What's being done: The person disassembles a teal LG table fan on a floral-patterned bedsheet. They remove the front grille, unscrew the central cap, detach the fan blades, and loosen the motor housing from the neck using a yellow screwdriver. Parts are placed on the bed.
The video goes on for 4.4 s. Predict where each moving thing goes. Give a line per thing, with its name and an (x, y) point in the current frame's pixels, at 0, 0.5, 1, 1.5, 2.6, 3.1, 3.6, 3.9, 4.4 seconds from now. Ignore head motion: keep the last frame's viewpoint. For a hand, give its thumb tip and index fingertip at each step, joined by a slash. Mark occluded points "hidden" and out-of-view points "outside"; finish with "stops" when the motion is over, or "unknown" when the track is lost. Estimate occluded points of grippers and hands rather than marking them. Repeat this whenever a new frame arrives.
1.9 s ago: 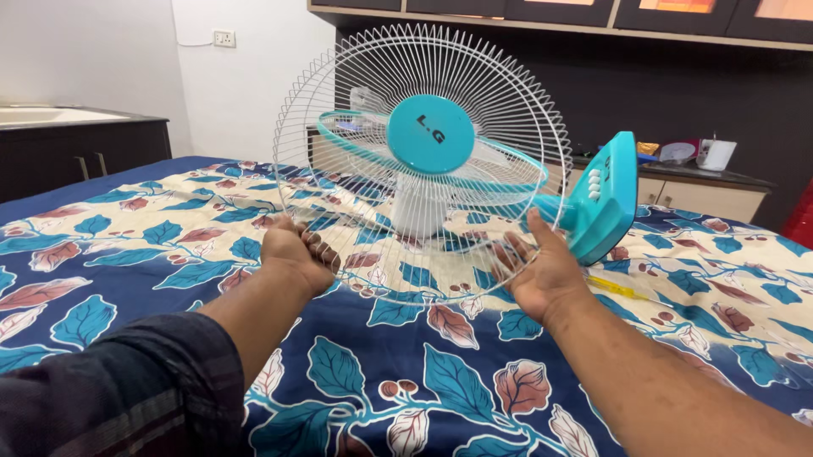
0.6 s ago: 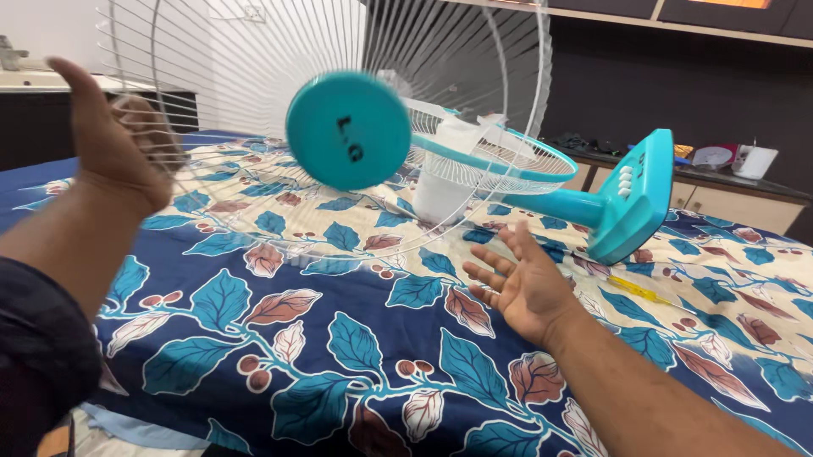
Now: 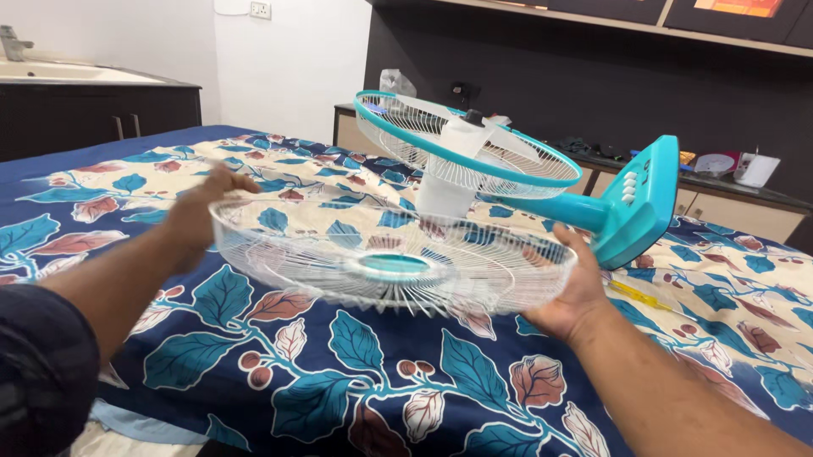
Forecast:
white wire front grille with teal cap: (395, 260) (409, 292) (406, 289) (424, 296) (471, 306) (476, 308) (472, 307) (464, 303) (476, 293)
teal table fan body: (489, 175) (489, 175) (489, 175) (507, 184) (500, 173) (494, 175) (398, 155) (333, 150) (340, 155)
left hand: (217, 162)/(253, 186) (279, 219)/(293, 205) (381, 123)/(361, 172) (404, 133)/(398, 161) (380, 91)/(375, 145) (377, 130)/(380, 143) (290, 141)/(298, 154) (248, 173)/(258, 173) (298, 229)/(304, 226)
right hand: (559, 227)/(513, 241) (566, 258)/(548, 270) (554, 265)/(544, 275) (575, 290)/(560, 291) (628, 304)/(613, 316) (635, 311)/(617, 307) (631, 308)/(614, 298) (619, 297)/(605, 305) (652, 285)/(636, 293)

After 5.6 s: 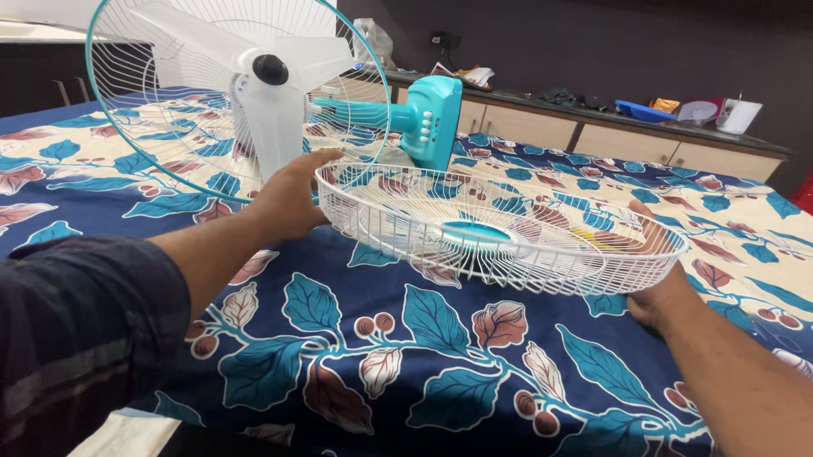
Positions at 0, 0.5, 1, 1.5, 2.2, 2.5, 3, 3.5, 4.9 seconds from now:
white wire front grille with teal cap: (483, 230) (482, 223) (546, 119) (485, 194) (473, 258) (472, 260) (471, 260) (465, 258) (452, 253)
left hand: (346, 218)/(341, 156) (346, 196)/(340, 151) (371, 99)/(359, 85) (349, 124)/(349, 161) (342, 195)/(327, 218) (309, 178)/(288, 195) (280, 157)/(264, 176) (290, 112)/(258, 128) (308, 199)/(298, 215)
right hand: (627, 226)/(631, 205) (613, 245)/(633, 209) (676, 165)/(703, 147) (635, 199)/(624, 207) (607, 252)/(614, 289) (602, 256)/(614, 292) (602, 254)/(612, 287) (592, 252)/(607, 287) (607, 263)/(616, 244)

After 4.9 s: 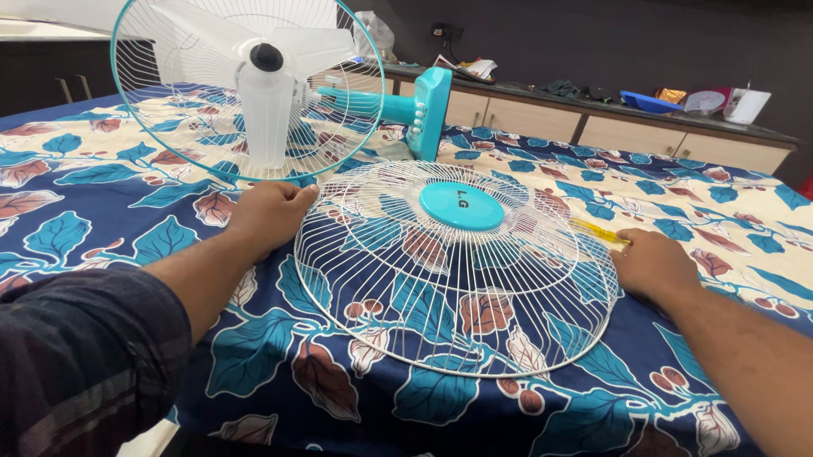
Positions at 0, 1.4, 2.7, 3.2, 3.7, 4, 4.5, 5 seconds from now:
white wire front grille with teal cap: (460, 244) (460, 244) (464, 244) (480, 214) (525, 206) (511, 218) (524, 112) (512, 181)
yellow screwdriver: (601, 232) (612, 224) (611, 220) (665, 205) (727, 223) (712, 222) (734, 183) (710, 218)
left hand: (316, 189)/(305, 205) (301, 205)/(312, 190) (306, 231)/(319, 186) (323, 175)/(327, 169) (375, 233)/(355, 174) (381, 220)/(373, 164) (342, 127)/(342, 124) (349, 179)/(357, 198)
right hand: (615, 257)/(624, 239) (622, 237)/(612, 257) (622, 238)/(610, 256) (667, 226)/(643, 227) (708, 239)/(674, 216) (703, 236)/(667, 216) (726, 198)/(695, 190) (700, 228)/(682, 227)

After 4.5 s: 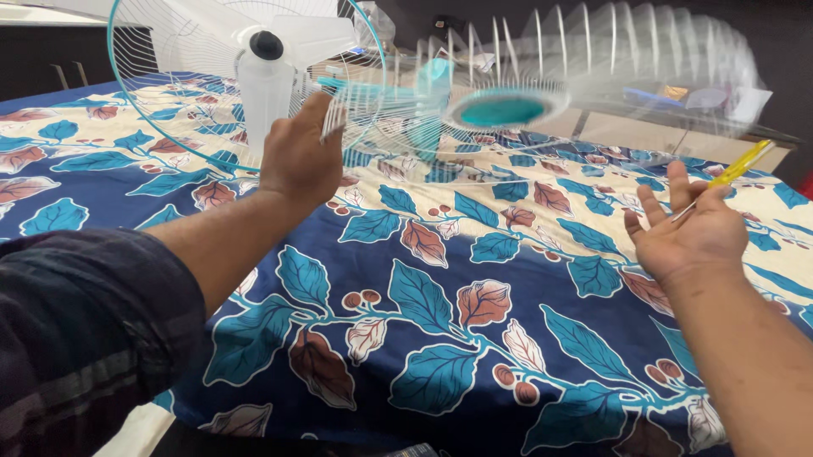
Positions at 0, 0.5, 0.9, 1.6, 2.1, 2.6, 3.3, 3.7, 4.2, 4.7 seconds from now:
white wire front grille with teal cap: (521, 102) (508, 172) (474, 246) (464, 253) (454, 247) (447, 230) (445, 231) (453, 235) stops
yellow screwdriver: (729, 175) (704, 211) (675, 218) (696, 148) (531, 200) (534, 205) (507, 192) (482, 190) (484, 201) (496, 215)
left hand: (338, 116)/(338, 112) (344, 169)/(353, 189) (328, 184)/(322, 215) (358, 158)/(339, 159) (403, 298)/(406, 234) (399, 277)/(403, 215) (398, 278)/(400, 218) (447, 216)/(440, 190) (484, 183)/(492, 174) (515, 193)/(496, 182)
right hand: (721, 191)/(690, 182) (695, 221)/(677, 219) (678, 233)/(655, 236) (676, 167)/(666, 167) (515, 221)/(514, 220) (510, 212)/(507, 211) (489, 206)/(501, 211) (476, 209)/(475, 213) (477, 225)/(481, 226) (477, 212)/(487, 200)

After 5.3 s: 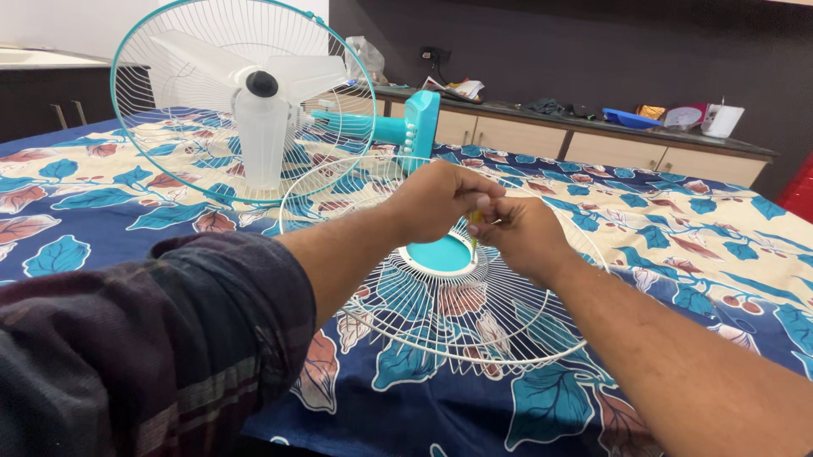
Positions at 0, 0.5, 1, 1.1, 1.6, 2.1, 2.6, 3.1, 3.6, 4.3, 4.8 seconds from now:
yellow screwdriver: (475, 226) (471, 227) (473, 241) (473, 239) (482, 207) (493, 209) stops
left hand: (486, 204)/(498, 195) (483, 209)/(480, 204) (496, 219)/(466, 210) (493, 220)/(464, 205) (435, 298)/(394, 269) stops
right hand: (471, 231)/(471, 225) (466, 233)/(469, 229) (470, 229)/(463, 225) (475, 219)/(469, 221) (472, 214)/(488, 175) (478, 217)/(497, 174) (479, 214)/(490, 180) (483, 207)/(488, 169) (486, 202)/(489, 175) (491, 195)/(499, 174) (490, 196)/(497, 172)

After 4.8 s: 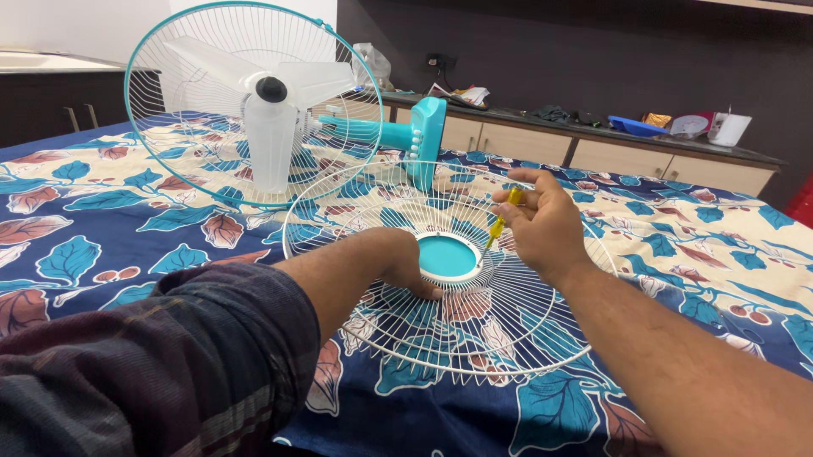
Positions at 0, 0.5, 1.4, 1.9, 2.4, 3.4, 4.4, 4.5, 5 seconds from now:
yellow screwdriver: (502, 218) (498, 218) (503, 221) (503, 216) (505, 221) hidden (506, 212) (506, 210) (527, 217)
small metal screw: hidden hidden hidden hidden hidden (481, 262) (455, 218) (458, 216) hidden
left hand: (441, 303)/(396, 268) (440, 303)/(397, 269) (442, 303)/(399, 268) (442, 304)/(398, 269) (442, 303)/(398, 269) (442, 305)/(398, 270) (453, 205)/(464, 215) (452, 205)/(461, 216) (411, 197)/(413, 199)
right hand: (497, 202)/(505, 178) (493, 208)/(505, 188) (500, 206)/(516, 181) (503, 198)/(508, 177) (501, 205)/(508, 184) (482, 256)/(485, 251) (463, 227)/(471, 224) (460, 225)/(466, 219) (482, 231)/(494, 226)

